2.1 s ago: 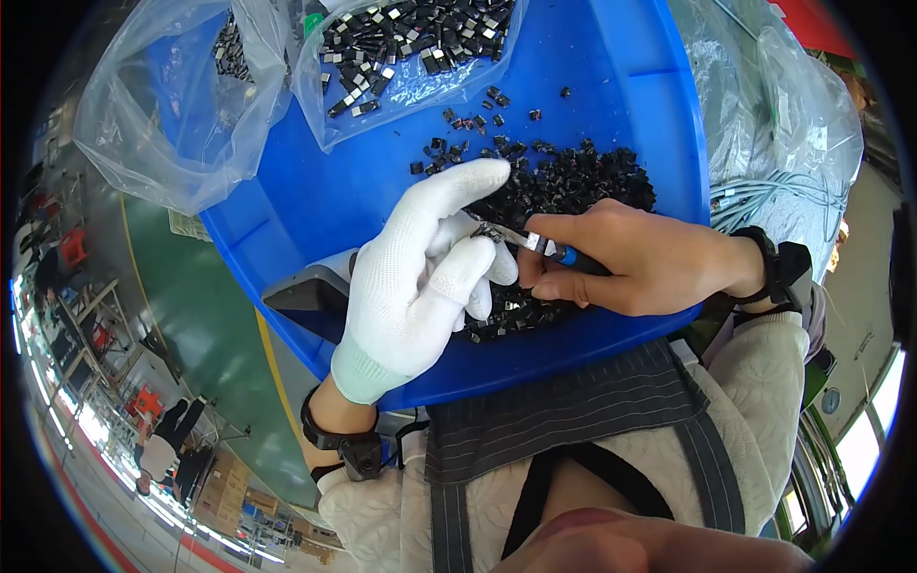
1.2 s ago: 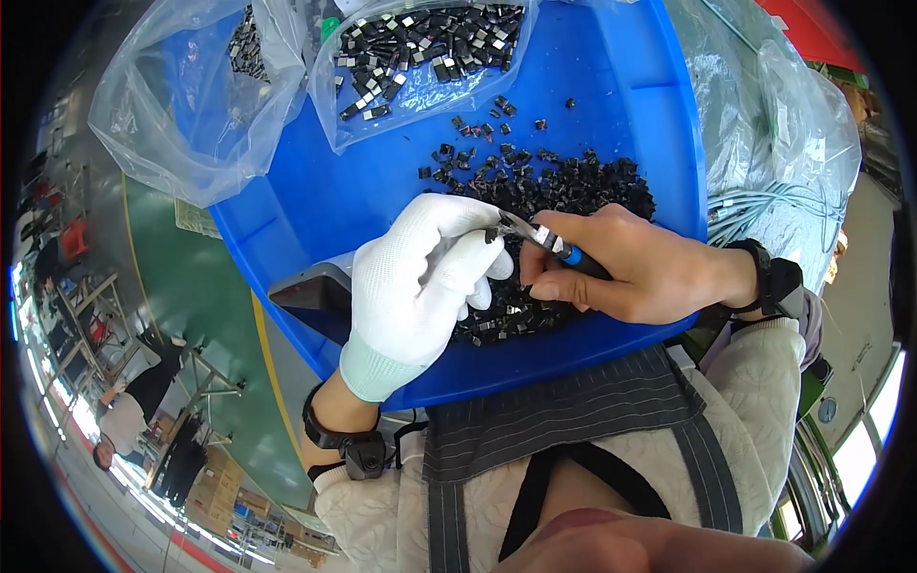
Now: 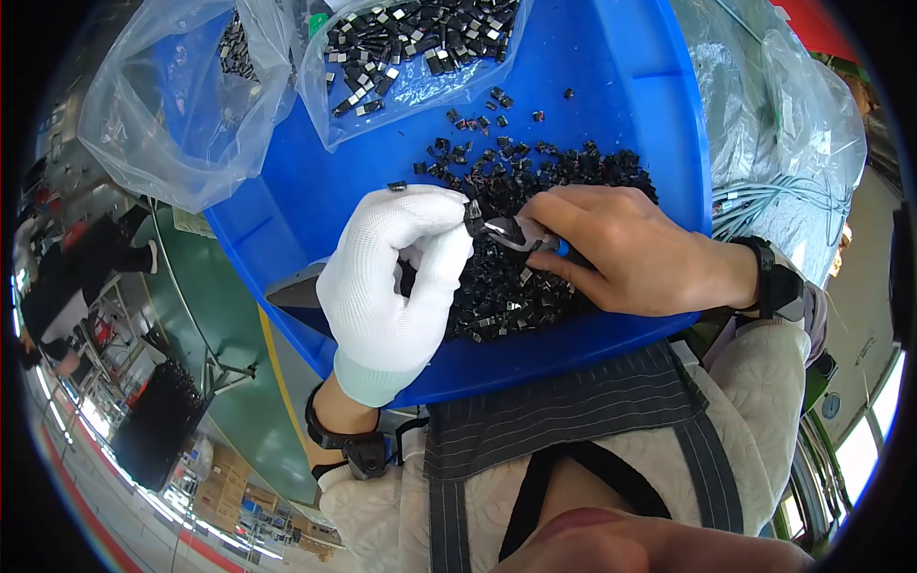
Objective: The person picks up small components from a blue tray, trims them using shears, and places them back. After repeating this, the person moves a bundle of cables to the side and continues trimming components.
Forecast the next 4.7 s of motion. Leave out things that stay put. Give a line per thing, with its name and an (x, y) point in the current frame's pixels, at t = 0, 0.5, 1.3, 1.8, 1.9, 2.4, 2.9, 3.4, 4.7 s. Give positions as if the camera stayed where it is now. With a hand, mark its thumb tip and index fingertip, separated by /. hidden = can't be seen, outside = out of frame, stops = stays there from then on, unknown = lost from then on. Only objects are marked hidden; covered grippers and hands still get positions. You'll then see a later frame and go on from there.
blue-handled cutting shears: (534, 238) (540, 256) (527, 230) (523, 233) (522, 232) (521, 230) (519, 226) (526, 208) (514, 216)
small black connector: (473, 218) (467, 211) (473, 240) (471, 244) (469, 240) (472, 234) (473, 231) (484, 208) (461, 218)
left hand: (457, 229)/(448, 206) (457, 230)/(445, 207) (452, 259)/(456, 236) (448, 254)/(454, 223) (448, 251)/(452, 218) (450, 249)/(451, 223) (447, 249)/(449, 222) (458, 230)/(464, 199) (439, 210)/(454, 185)
right hand: (543, 261)/(541, 225) (549, 272)/(546, 241) (569, 229)/(539, 202) (572, 217)/(544, 197) (572, 215)/(545, 196) (568, 213)/(545, 188) (565, 214)/(547, 183) (574, 197)/(559, 168) (545, 239)/(549, 214)

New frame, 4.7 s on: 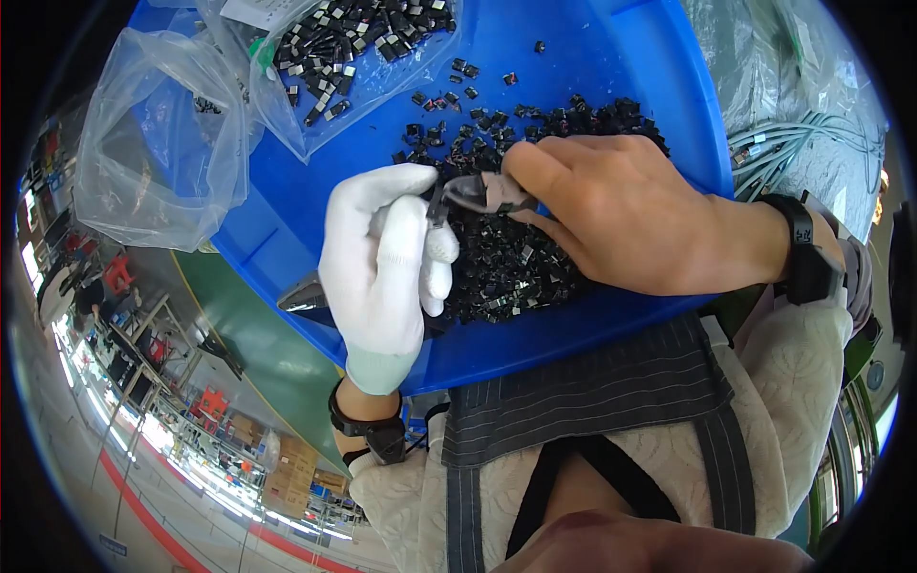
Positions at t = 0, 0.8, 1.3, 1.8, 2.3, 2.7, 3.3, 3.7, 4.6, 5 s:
blue-handled cutting shears: (503, 192) (512, 201) (617, 180) (771, 29) (744, 41) (819, 29) outside (740, 3) (775, 90) (756, 84)
small black connector: (436, 208) (470, 220) (210, 200) hidden hidden hidden hidden hidden hidden hidden
small black connector: hidden hidden hidden hidden hidden (359, 246) (428, 181) (427, 163) (375, 255) (384, 253)
bundle of light blue cables: (791, 142) (791, 142) (791, 142) (791, 142) (791, 142) (791, 142) (791, 142) (791, 142) (777, 133) (768, 137)
left hand: (410, 204)/(424, 175) (445, 230)/(458, 209) (197, 211)/(198, 173) (342, 114)/(335, 88) (334, 120)/(322, 95) (348, 258)/(341, 225) (414, 194)/(414, 160) (417, 174)/(422, 143) (361, 260)/(360, 231) (362, 256)/(367, 229)
right hand: (542, 212)/(539, 185) (571, 178)/(526, 159) (597, 199)/(550, 152) (755, 31)/(728, 4) (708, 35)/(697, 21) unknown

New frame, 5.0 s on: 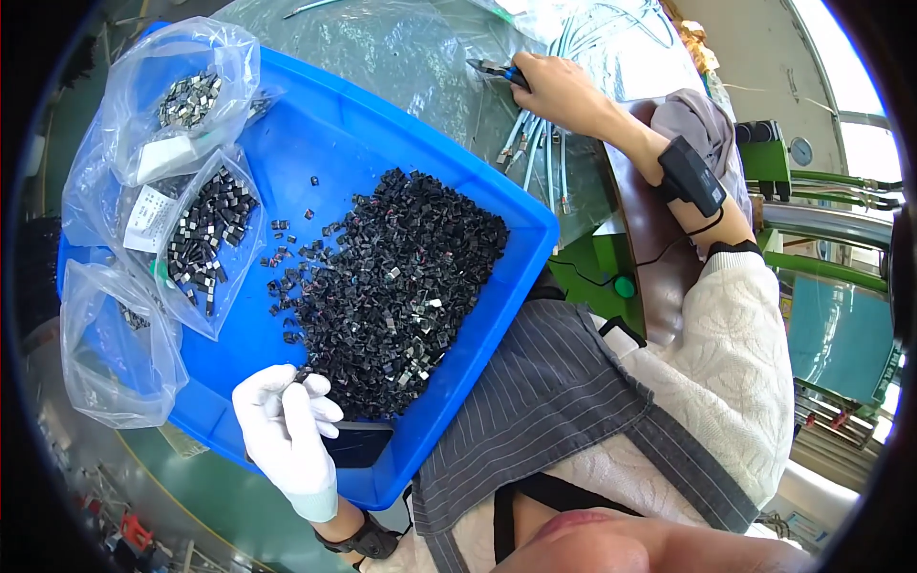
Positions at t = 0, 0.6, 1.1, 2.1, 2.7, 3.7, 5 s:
blue-handled cutting shears: (506, 73) (520, 34) (489, 78) (549, 80) (546, 101) (537, 3) (287, 266)
small black connector: (301, 375) (298, 366) (297, 369) (294, 374) (293, 370) (230, 369) (279, 350)
bundle of light blue cables: (547, 100) (565, 99) (565, 99) (570, 101) (574, 115) (557, 59) (557, 59)
right hand: (517, 81)/(528, 72) (507, 65)/(507, 51) (496, 86)/(501, 73) (563, 92)/(563, 80) (561, 108)/(560, 93) (532, 23)/(542, 34) (293, 291)/(287, 280)

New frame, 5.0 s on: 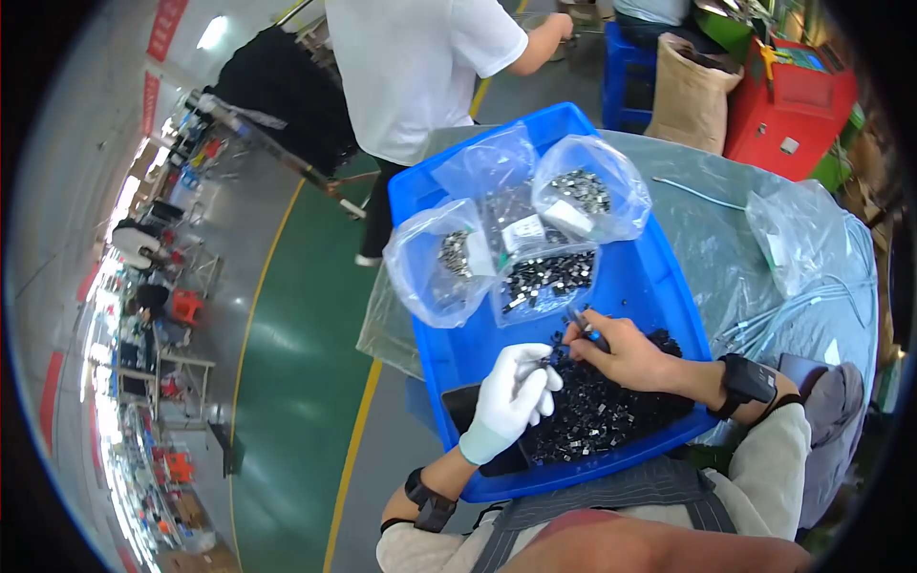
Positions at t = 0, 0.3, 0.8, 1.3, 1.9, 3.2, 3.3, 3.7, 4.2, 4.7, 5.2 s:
blue-handled cutting shears: (586, 329) (588, 334) (595, 316) (582, 351) (597, 366) (603, 361) (602, 361) (604, 364) (601, 361) (606, 368) (611, 405)
small black connector: (545, 362) (543, 341) (539, 354) (533, 351) (558, 349) (569, 353) (568, 353) (569, 351) (569, 350) (569, 352) (588, 394)
left hand: (546, 371)/(552, 350) (537, 351)/(542, 334) (533, 361)/(539, 340) (528, 360)/(531, 337) (549, 356)/(551, 325) (566, 360)/(571, 328) (566, 360)/(571, 328) (565, 360)/(573, 328) (562, 358)/(573, 330) (561, 359)/(576, 334) (577, 400)/(594, 387)
right hand: (579, 344)/(577, 336) (576, 349)/(575, 340) (575, 341)/(565, 340) (570, 361)/(564, 347) (597, 372)/(583, 348) (591, 378)/(584, 351) (591, 378)/(585, 351) (593, 378)/(591, 356) (591, 376)/(589, 354) (595, 383)/(598, 366) (601, 424)/(605, 423)

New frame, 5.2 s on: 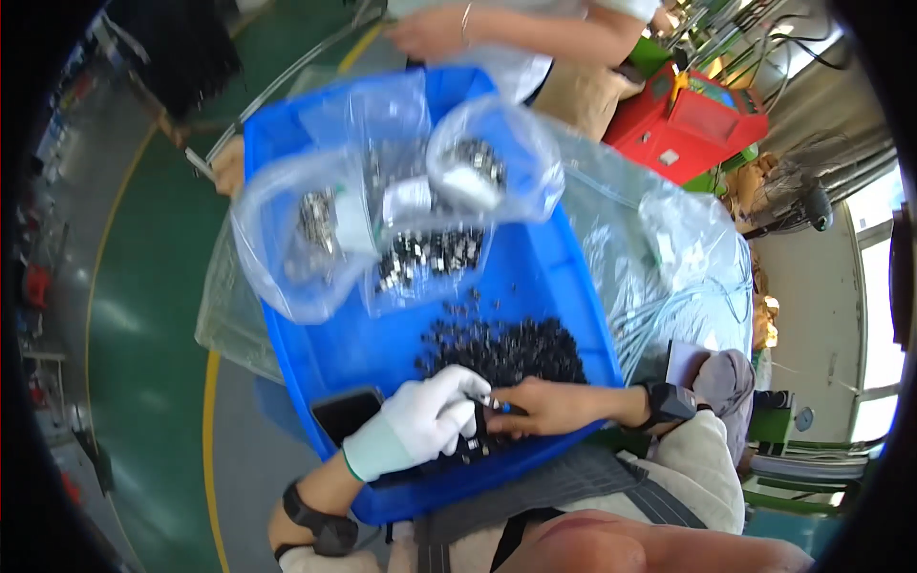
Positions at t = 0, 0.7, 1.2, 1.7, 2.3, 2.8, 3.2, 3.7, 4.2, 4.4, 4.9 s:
blue-handled cutting shears: (497, 405) (443, 413) (425, 438) (427, 433) (469, 443) (473, 427) (481, 437) (435, 500) (424, 492) (434, 486) (514, 409)
small black connector: (474, 400) (410, 350) (355, 333) (346, 331) hidden hidden hidden hidden hidden hidden hidden
black smartphone: (355, 420) (355, 420) (355, 420) (355, 420) (389, 475) (397, 466) (409, 468) (380, 465) stops
left hand: (464, 408)/(479, 390) (398, 355)/(414, 338) (351, 340)/(357, 317) (342, 338)/(349, 313) (367, 307)/(372, 285) (376, 305)/(382, 286) (386, 307)/(392, 286) (325, 303)/(336, 275) (329, 313)/(338, 283) (355, 311)/(364, 282) (423, 314)/(424, 299)
right hand: (491, 428)/(492, 423) (440, 432)/(421, 397) (425, 455)/(420, 440) (428, 455)/(423, 440) (473, 473)/(458, 464) (469, 454)/(431, 415) (474, 470)/(432, 421) (452, 481)/(426, 475) (451, 472)/(423, 466) (466, 465)/(436, 460) (493, 439)/(492, 421)

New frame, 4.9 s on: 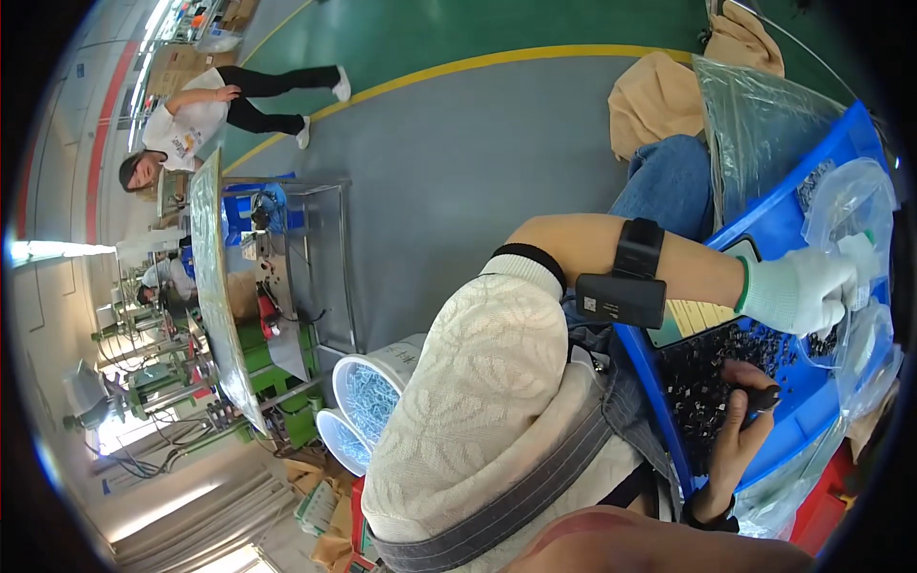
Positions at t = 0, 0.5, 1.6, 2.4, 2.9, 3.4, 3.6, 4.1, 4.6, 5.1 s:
blue-handled cutting shears: (761, 401) (805, 400) (755, 388) (758, 437) (758, 416) (766, 418) (810, 460) hidden hidden hidden
small black connector: hidden hidden (794, 350) (791, 382) (788, 399) (778, 379) (780, 371) (783, 357) (786, 374) (785, 384)
left hand: (833, 307)/(840, 306) (827, 335)/(834, 330) (797, 334)/(808, 329) (772, 408)/(783, 399) (783, 396)/(793, 388) (771, 375)/(785, 366) (773, 370)/(786, 360) (776, 353)/(788, 345) (785, 367)/(797, 358) (782, 375)/(795, 367)
right hand: (732, 388)/(736, 381) (785, 388)/(776, 382) (749, 388)/(752, 379) (740, 427)/(737, 415) (748, 404)/(746, 399) (756, 412)/(753, 405) (806, 461)/(788, 453) unknown

